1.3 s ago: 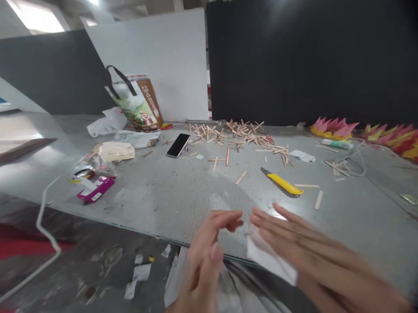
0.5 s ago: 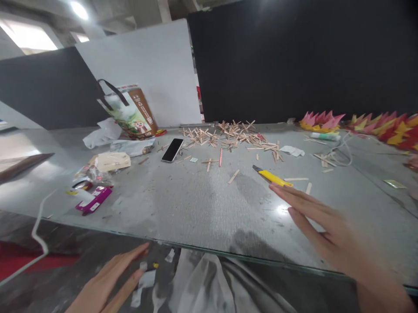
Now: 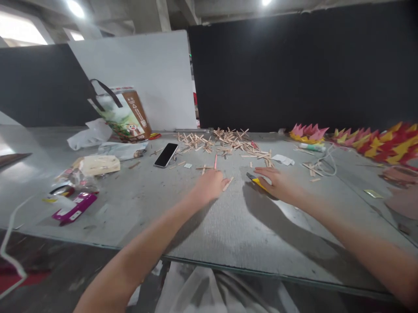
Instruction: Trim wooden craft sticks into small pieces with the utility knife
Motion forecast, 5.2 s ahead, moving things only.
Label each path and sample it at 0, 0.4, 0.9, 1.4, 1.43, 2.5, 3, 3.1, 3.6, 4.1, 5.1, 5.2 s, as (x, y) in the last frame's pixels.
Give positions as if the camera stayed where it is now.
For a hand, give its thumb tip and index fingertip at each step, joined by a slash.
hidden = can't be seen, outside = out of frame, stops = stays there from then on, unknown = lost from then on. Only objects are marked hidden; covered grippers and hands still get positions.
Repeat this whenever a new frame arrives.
yellow and black utility knife: (261, 184) (260, 181) (261, 177) (249, 194) (249, 193) (253, 197) (256, 199) (257, 198) (258, 191) (257, 190) (249, 191) (249, 191)
wooden craft stick: (228, 183) (229, 185) (223, 177) (231, 171) (231, 173) (235, 179) (235, 177) (235, 177) (233, 177) (234, 174) stops
left hand: (232, 181)/(225, 185) (225, 186)/(224, 189) (222, 173)/(224, 175) (234, 173)/(231, 172) (235, 173)/(231, 172) (238, 184)/(237, 175) (240, 180)/(237, 174) (241, 179)/(237, 174) (234, 180)/(232, 178) (242, 179)/(244, 172) (241, 179)/(240, 175) (241, 179)/(239, 176)
right hand: (260, 178)/(253, 172) (258, 182)/(258, 181) (259, 178)/(256, 173) (248, 191)/(240, 180) (248, 191)/(240, 180) (248, 192)/(240, 183) (249, 190)/(242, 194) (250, 188)/(244, 195) (255, 182)/(245, 180) (257, 180)/(251, 175) (250, 189)/(241, 179) (250, 189)/(241, 179)

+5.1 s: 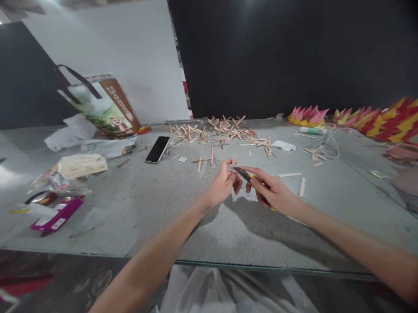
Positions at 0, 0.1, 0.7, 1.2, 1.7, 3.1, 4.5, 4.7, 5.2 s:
yellow and black utility knife: (253, 183) (253, 184) (261, 177) (265, 171) (249, 175) (244, 175) (235, 177) stops
wooden craft stick: (234, 164) (234, 164) (233, 183) (230, 184) (231, 183) (231, 183) (230, 177) stops
left hand: (241, 170)/(239, 165) (241, 170)/(238, 167) (236, 184)/(226, 196) (233, 186)/(233, 174) (233, 194)/(235, 179) stops
right hand: (251, 180)/(241, 170) (251, 180)/(241, 170) (257, 170)/(255, 179) (260, 168)/(261, 175) (250, 177)/(242, 177) (248, 177)/(240, 180) (239, 176)/(242, 178) stops

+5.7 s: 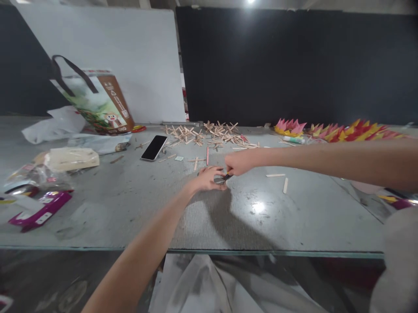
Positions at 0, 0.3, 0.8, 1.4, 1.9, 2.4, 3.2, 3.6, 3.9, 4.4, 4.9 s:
yellow and black utility knife: (231, 174) (233, 175) (243, 173) (238, 180) (238, 180) (235, 180) (234, 180) (231, 180) (232, 182) (233, 178) (234, 178)
wooden craft stick: (225, 175) (223, 180) (224, 187) (227, 192) (228, 194) (227, 194) (225, 194) (224, 193) (224, 192) (223, 188) (222, 186)
left hand: (227, 190)/(227, 180) (227, 188)/(226, 171) (223, 183)/(224, 186) (228, 187)/(224, 164) (229, 186)/(224, 163) (228, 186)/(221, 162) (226, 183)/(220, 163) (226, 184)/(220, 165) (227, 183)/(221, 166) (223, 174)/(225, 176) (229, 196)/(226, 185)
right hand: (232, 174)/(239, 175) (233, 175)/(242, 179) (240, 175)/(243, 180) (238, 182)/(237, 185) (238, 182)/(238, 185) (236, 181)/(237, 184) (234, 182)/(236, 185) (232, 182)/(237, 185) (233, 182)/(243, 186) (233, 178)/(242, 183) (233, 179)/(240, 185)

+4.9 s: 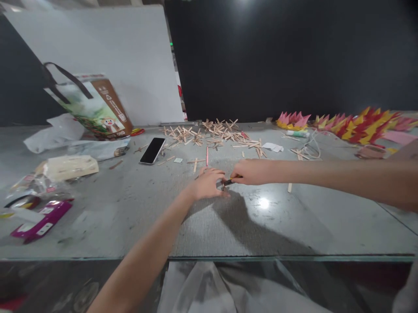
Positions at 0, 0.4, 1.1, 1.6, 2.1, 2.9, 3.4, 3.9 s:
yellow and black utility knife: (235, 179) (236, 179) (235, 179) (235, 178) (235, 179) (226, 179) stops
right hand: (234, 180)/(241, 186) (235, 179)/(239, 185) (234, 179)/(238, 185) (234, 179)/(240, 183) (234, 179)/(240, 183) (227, 179)/(229, 183) (229, 178)/(230, 181) (227, 179)/(233, 180)

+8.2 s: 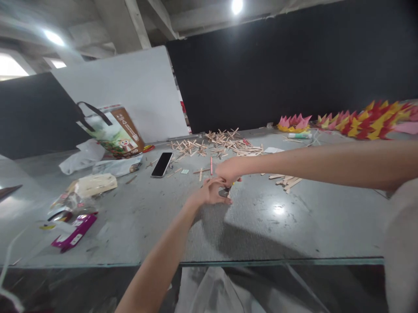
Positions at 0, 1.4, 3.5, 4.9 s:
yellow and black utility knife: (228, 187) (228, 188) (227, 189) (248, 185)
wooden craft stick: (228, 196) (228, 195) (229, 196) (227, 185)
left hand: (231, 204)/(229, 193) (233, 203)/(229, 194) (233, 203)/(229, 192) (235, 196)/(230, 180)
right hand: (230, 187)/(232, 186) (230, 186)/(232, 186) (229, 187)/(228, 187) (248, 187)/(241, 181)

